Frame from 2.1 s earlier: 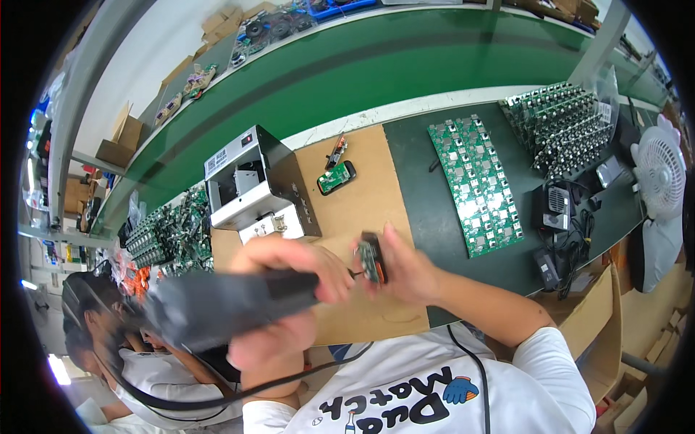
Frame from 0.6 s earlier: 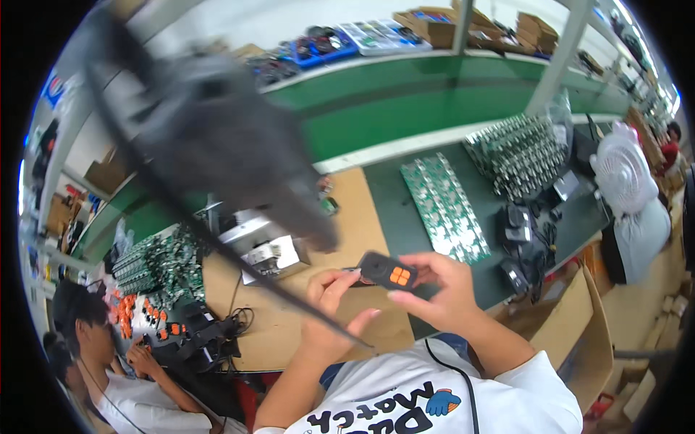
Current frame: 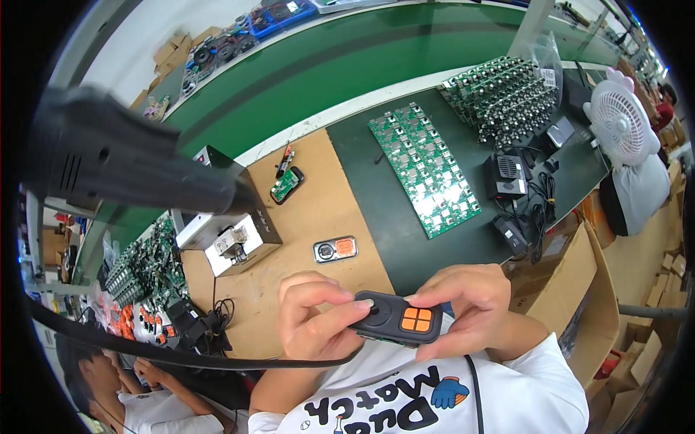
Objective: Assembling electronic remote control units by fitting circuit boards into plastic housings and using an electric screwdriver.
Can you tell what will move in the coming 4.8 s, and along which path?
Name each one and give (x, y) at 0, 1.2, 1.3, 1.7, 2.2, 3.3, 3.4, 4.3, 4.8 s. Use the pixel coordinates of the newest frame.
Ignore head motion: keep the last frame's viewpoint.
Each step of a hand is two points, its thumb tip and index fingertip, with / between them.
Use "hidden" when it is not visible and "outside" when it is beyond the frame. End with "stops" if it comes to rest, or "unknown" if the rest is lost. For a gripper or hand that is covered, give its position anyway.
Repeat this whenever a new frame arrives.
black remote with orange buttons and circuit board: (396, 318) (375, 260) (367, 257) (313, 196) stops
black remote housing with orange buttons: (335, 250) (335, 250) (335, 250) (335, 250) (335, 243) (298, 296) (298, 298) (306, 333) (310, 317)
small green circuit board: hidden hidden hidden hidden hidden (305, 296) (305, 297) (321, 332) (332, 303)
left hand: (369, 309)/(365, 302) (376, 285)/(378, 278) (367, 278)/(371, 272) (242, 299)/(239, 290) (168, 274)/(162, 270) (317, 315)/(297, 321) (310, 315)/(289, 323) (328, 348)/(307, 334) (321, 322)/(312, 313)
right hand: (413, 353)/(414, 299) (388, 256)/(385, 250) (380, 248)/(377, 244) (356, 210)/(367, 177) (341, 256)/(337, 229) (315, 296)/(306, 276) (315, 296)/(307, 277) (329, 339)/(310, 316) (330, 318)/(323, 297)

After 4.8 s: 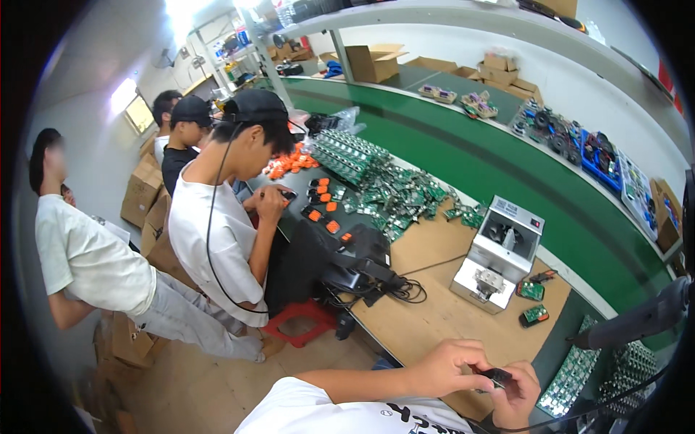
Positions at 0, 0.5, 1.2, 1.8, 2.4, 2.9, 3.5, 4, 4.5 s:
dark grey electric screwdriver: (641, 318) (641, 318) (550, 247) (534, 258) (575, 338) (555, 339) (535, 210) (633, 337) (633, 337)
black remote housing with orange buttons: (495, 378) (503, 363) (520, 350) (516, 354) (514, 353) (519, 354) (529, 334) (522, 319) (520, 312)
small green circuit board: (489, 379) (494, 371) (511, 348) (506, 352) (502, 350) (506, 352) hidden hidden hidden
left hand: (488, 385)/(486, 374) (499, 362)/(493, 359) (542, 232)/(526, 231) (497, 234)/(499, 244) (501, 363)/(537, 333) (504, 372)/(534, 339) (538, 317)/(534, 305) (452, 367)/(447, 365) (386, 289)/(381, 282)
right hand: (492, 387)/(500, 373) (506, 365)/(506, 359) (522, 337)/(512, 337) (533, 338)/(504, 339) (529, 337)/(494, 340) (529, 336)/(500, 345) (530, 335)/(520, 329) (519, 333)/(519, 329) (513, 386)/(517, 386)

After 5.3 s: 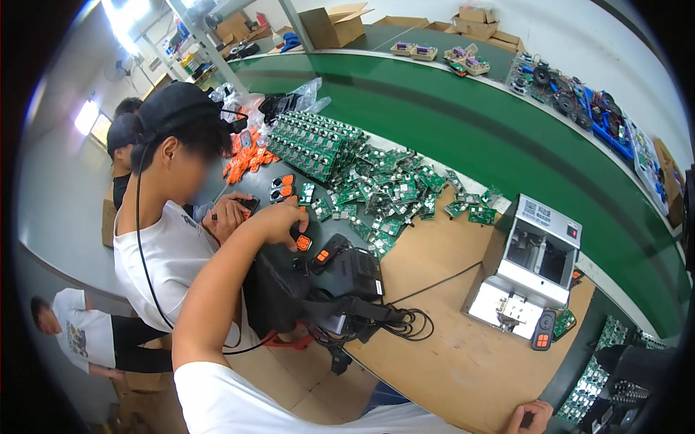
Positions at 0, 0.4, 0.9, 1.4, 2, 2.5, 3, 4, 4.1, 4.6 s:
bunch of black and orange remote housings: (301, 239) (301, 250) (300, 247) (305, 236) (330, 233) (391, 280) (546, 386) (524, 384) stops
left hand: (291, 249)/(303, 227) (299, 252)/(303, 226) (299, 267)/(297, 235) (308, 246)/(314, 224) (328, 254)/(330, 225) (381, 301)/(384, 257) (534, 381)/(545, 366) (272, 216)/(283, 208) (272, 217)/(282, 208) (281, 226)/(283, 211)
right hand: (523, 408)/(528, 406) (524, 406)/(528, 407) (523, 406)/(529, 408) (526, 402)/(531, 405) (525, 402)/(531, 404) (521, 401)/(526, 404) (530, 399)/(552, 389) stops

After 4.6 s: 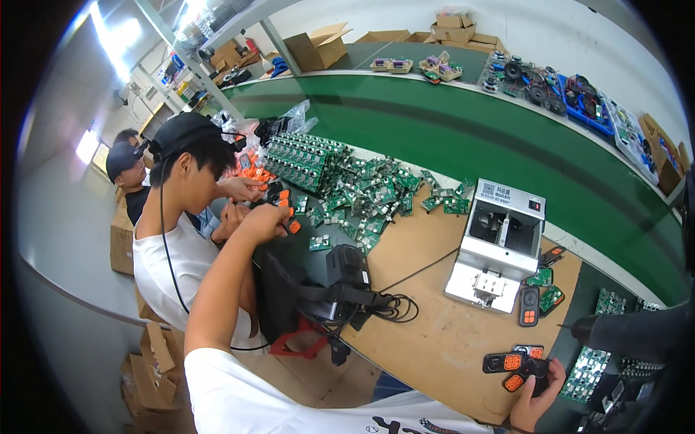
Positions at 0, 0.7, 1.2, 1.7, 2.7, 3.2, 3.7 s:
bunch of black and orange remote housings: (518, 366) (517, 366) (517, 367) (517, 365) (515, 361) (525, 368) (539, 367)
small stack of black and orange remote housings: (280, 202) (282, 205) (285, 207) (282, 191) (265, 179) (507, 359) (543, 360)
left hand: (280, 236)/(281, 223) (281, 225)/(282, 187) (282, 225)/(281, 206) (283, 206)/(277, 189) (264, 198)/(265, 179) (494, 372)/(503, 349) (536, 367)/(542, 353)

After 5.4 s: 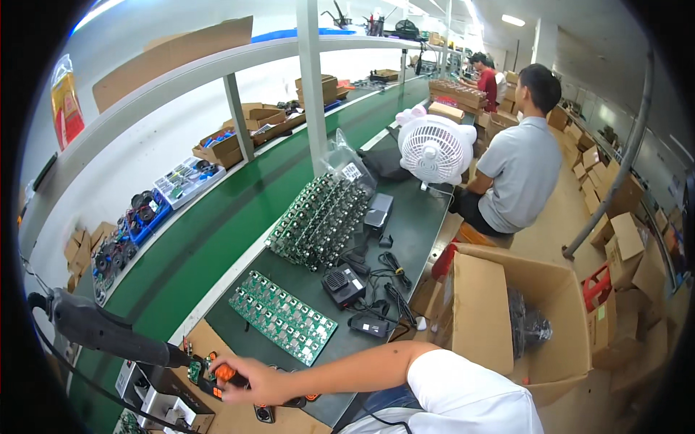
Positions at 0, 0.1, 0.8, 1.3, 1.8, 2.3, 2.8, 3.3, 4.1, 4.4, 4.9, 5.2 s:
dark grey electric screwdriver: (114, 331) (114, 331) (114, 331) (114, 331) (114, 331) (114, 331) (114, 331) (114, 331) (121, 402) (121, 417) outside outside
black remote housing with orange buttons: (230, 375) (232, 387) (237, 376) (236, 373) (227, 394) (243, 400) (248, 406) (238, 397) (251, 381) (250, 386) (252, 397) (252, 397)
small green circuit board: hidden hidden (218, 407) (224, 404) (229, 401) (231, 406) (235, 411) (232, 399) (242, 386) (242, 391) (245, 399) (245, 398)
left hand: outside outside (232, 411)/(223, 405) (255, 406)/(249, 401) (248, 403)/(246, 403) (262, 418)/(236, 407) (256, 417)/(238, 406) (192, 397)/(166, 383) (111, 407)/(130, 395) (112, 426)/(132, 408) unknown
right hand: (226, 398)/(212, 372) (237, 417)/(215, 386) (239, 363)/(226, 367) (245, 374)/(231, 347) (251, 391)/(245, 379) (249, 404)/(237, 392) (257, 411)/(248, 398) (239, 381)/(241, 376) (248, 342)/(241, 373) (245, 345)/(246, 386) (242, 361)/(252, 401) (241, 367)/(249, 403)

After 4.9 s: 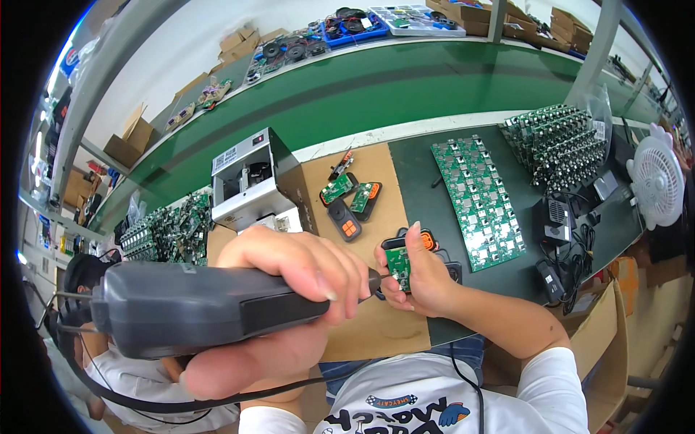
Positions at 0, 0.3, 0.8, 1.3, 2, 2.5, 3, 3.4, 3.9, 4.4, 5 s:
dark grey electric screwdriver: (228, 304) (265, 296) (295, 299) (222, 128) (242, 39) stops
black remote housing with orange buttons: (399, 266) (397, 266) (404, 266) (405, 228) (380, 195) stops
small green circuit board: (399, 267) (395, 267) (401, 267) (398, 227) (383, 190) stops
black remote housing with orange buttons: (419, 240) (419, 240) (419, 240) (419, 240) (419, 240) (441, 238) (420, 223) (426, 222) (423, 215) (421, 178) (429, 197)
left hand: (186, 403)/(307, 283) (226, 399)/(345, 274) (250, 410)/(350, 288) (239, 169)/(311, 117) (320, 278)/(316, 280) (225, 373)/(195, 352) unknown
right hand: (417, 218)/(383, 266) (409, 224)/(379, 266) (420, 219)/(388, 263) (420, 195)/(396, 209) (404, 156)/(399, 165) (440, 254)/(440, 231) (424, 229)/(428, 215) (421, 223)/(428, 210) (422, 223)/(427, 208) (421, 186)/(420, 164) (431, 200)/(423, 183)

